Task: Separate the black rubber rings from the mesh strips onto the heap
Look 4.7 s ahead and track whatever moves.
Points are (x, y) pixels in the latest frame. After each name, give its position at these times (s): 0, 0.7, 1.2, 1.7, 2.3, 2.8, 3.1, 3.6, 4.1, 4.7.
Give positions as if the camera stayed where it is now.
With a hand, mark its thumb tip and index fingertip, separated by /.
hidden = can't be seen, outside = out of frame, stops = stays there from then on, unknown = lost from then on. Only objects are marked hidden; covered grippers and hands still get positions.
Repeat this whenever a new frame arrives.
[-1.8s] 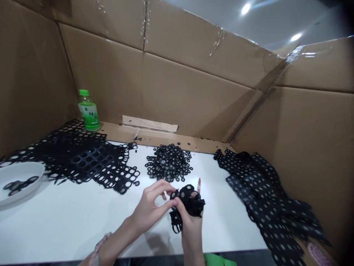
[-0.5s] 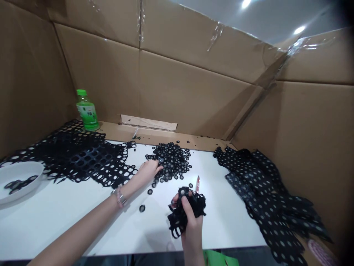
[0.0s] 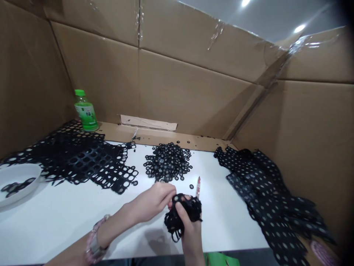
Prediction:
black rubber mesh strip: (183, 214) (181, 217) (190, 221) (187, 220) (185, 220) (196, 213) (184, 202) (177, 196) (179, 204) (183, 207)
left hand: (175, 193)/(170, 205) (173, 202)/(169, 208) (158, 177)/(160, 185) (173, 185)/(165, 191) (168, 212)/(167, 217) (161, 194)/(163, 200) (168, 165)/(169, 165) (171, 177)/(166, 185) (169, 192)/(166, 185) (158, 161)/(157, 172)
right hand: (181, 202)/(186, 198) (178, 205)/(184, 201) (187, 210)/(186, 208) (184, 209)/(184, 214) (176, 215)/(180, 212) (199, 195)/(200, 197) (188, 188)/(186, 186) (178, 195)/(177, 190) (175, 196)/(176, 196) (180, 198)/(180, 195)

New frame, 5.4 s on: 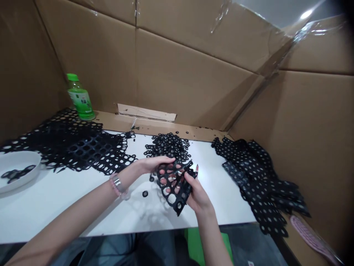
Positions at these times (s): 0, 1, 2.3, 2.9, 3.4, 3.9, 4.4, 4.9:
black rubber mesh strip: (176, 184) (166, 167) (174, 165) (176, 168) (176, 172) (172, 176) (168, 175) (169, 180)
left hand: (175, 157)/(174, 166) (162, 172)/(160, 170) (169, 157)/(168, 161) (170, 168)/(171, 167) (171, 171)/(170, 166) (173, 170)/(173, 155) (168, 156)/(162, 160) (173, 164)/(173, 164)
right hand: (183, 172)/(175, 167) (165, 167)/(170, 163) (178, 163)/(184, 161) (178, 167)/(183, 160) (176, 171)/(183, 166) (174, 171)/(175, 162) (172, 166)/(177, 160) (173, 169)/(173, 167)

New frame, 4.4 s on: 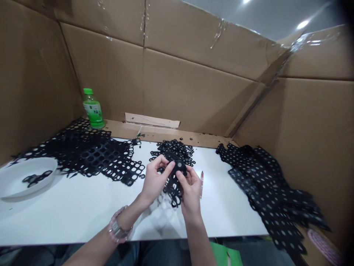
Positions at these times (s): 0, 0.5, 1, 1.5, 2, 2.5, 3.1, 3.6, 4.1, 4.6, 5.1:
black rubber mesh strip: (174, 182) (175, 187) (167, 191) (171, 191) (170, 188) (166, 191) (147, 179) (145, 182) stops
pink craft knife: (202, 184) (202, 184) (202, 184) (202, 184) (202, 184) (202, 185) (158, 157) (140, 163) (140, 163) (141, 163) (142, 166)
left hand: (173, 162)/(168, 167) (178, 170)/(179, 170) (163, 157)/(167, 155) (174, 164)/(173, 171) (177, 162)/(172, 172) (159, 164)/(151, 173) (137, 166)/(131, 171) (126, 166)/(125, 169) (126, 166)/(125, 169) (127, 166)/(126, 169) (127, 169)/(122, 163)
right hand: (178, 173)/(182, 167) (179, 175)/(178, 173) (176, 176)/(173, 172) (175, 173)/(176, 173) (178, 172)/(176, 174) (207, 182)/(200, 181) (163, 153)/(159, 154) (135, 161)/(139, 166) (134, 163)/(137, 167) (134, 163)/(137, 168) (133, 166)/(138, 170)

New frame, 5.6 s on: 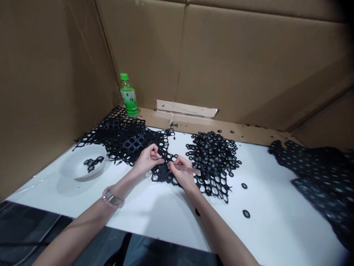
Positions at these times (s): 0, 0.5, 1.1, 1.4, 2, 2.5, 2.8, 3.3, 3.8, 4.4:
black rubber mesh strip: (183, 179) (187, 174) (233, 199) (262, 217) (263, 219) (254, 221) (276, 202) (345, 152) (216, 149) (147, 148)
pink craft knife: (186, 169) (213, 167) (261, 192) (308, 216) (292, 209) (286, 207) (345, 197) outside (237, 91) (180, 156)
left hand: (167, 161)/(156, 153) (170, 155)/(162, 153) (229, 169)/(226, 170) (216, 144)/(213, 148) (274, 186)/(254, 184) (234, 157)/(230, 168) (212, 134)/(209, 143) (234, 135)/(230, 132) unknown
right hand: (170, 162)/(174, 168) (200, 150)/(197, 156) (234, 173)/(257, 184) (280, 194)/(292, 201) (275, 190)/(289, 203) (270, 188)/(284, 201) (318, 178)/(334, 185) outside (204, 95)/(227, 88) (174, 155)/(176, 152)

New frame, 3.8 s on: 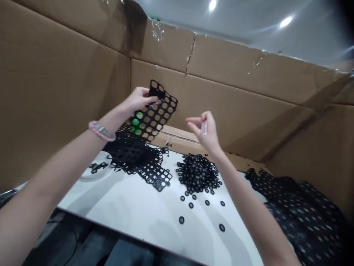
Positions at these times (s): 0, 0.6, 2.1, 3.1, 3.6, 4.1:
black rubber mesh strip: (197, 162) (147, 158) (173, 224) (176, 219) (193, 238) (222, 213)
pink craft knife: (204, 128) (172, 166) (185, 186) (190, 200) (226, 229) (273, 189)
right hand: (189, 127)/(201, 125) (167, 166)/(169, 163) (180, 177)/(179, 182) (177, 185)/(187, 190) (203, 210)/(213, 222) (231, 168)/(243, 175)

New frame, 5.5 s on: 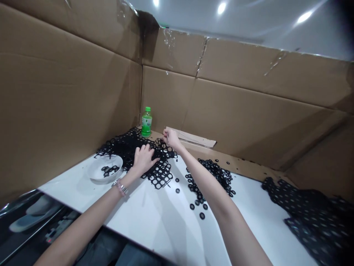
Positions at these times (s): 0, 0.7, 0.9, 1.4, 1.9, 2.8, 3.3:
pink craft knife: (168, 136) (172, 147) (173, 149) (168, 162) (189, 125) (230, 159) (215, 163)
black rubber mesh strip: hidden hidden hidden (154, 156) (172, 141) (169, 191) (173, 184)
left hand: (160, 157)/(153, 156) (146, 157)/(146, 149) (146, 153)/(144, 145) (150, 141)/(149, 131) (171, 132)/(172, 128) (178, 149)/(178, 155) (176, 166)/(187, 166)

